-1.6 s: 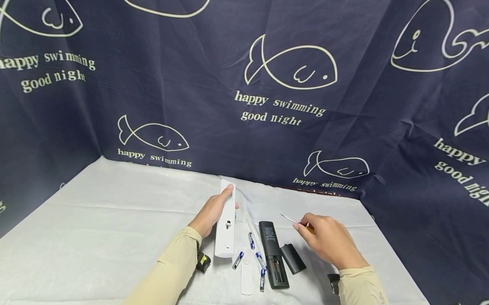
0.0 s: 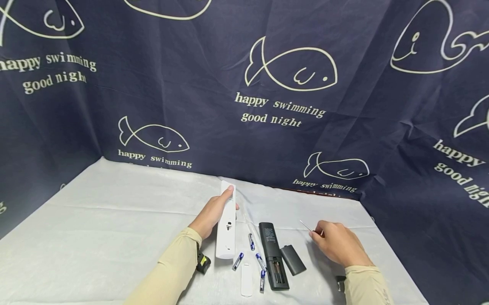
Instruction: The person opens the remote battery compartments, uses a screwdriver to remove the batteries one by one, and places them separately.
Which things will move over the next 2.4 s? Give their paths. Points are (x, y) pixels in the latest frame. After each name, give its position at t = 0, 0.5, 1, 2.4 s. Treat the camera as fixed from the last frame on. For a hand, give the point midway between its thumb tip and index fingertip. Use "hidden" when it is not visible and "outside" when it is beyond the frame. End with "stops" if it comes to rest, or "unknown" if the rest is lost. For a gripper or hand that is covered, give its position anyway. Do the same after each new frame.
yellow-handled screwdriver: (319, 236) (320, 246) (321, 249) (325, 255)
right hand: (319, 237) (324, 247) (324, 248) (320, 245)

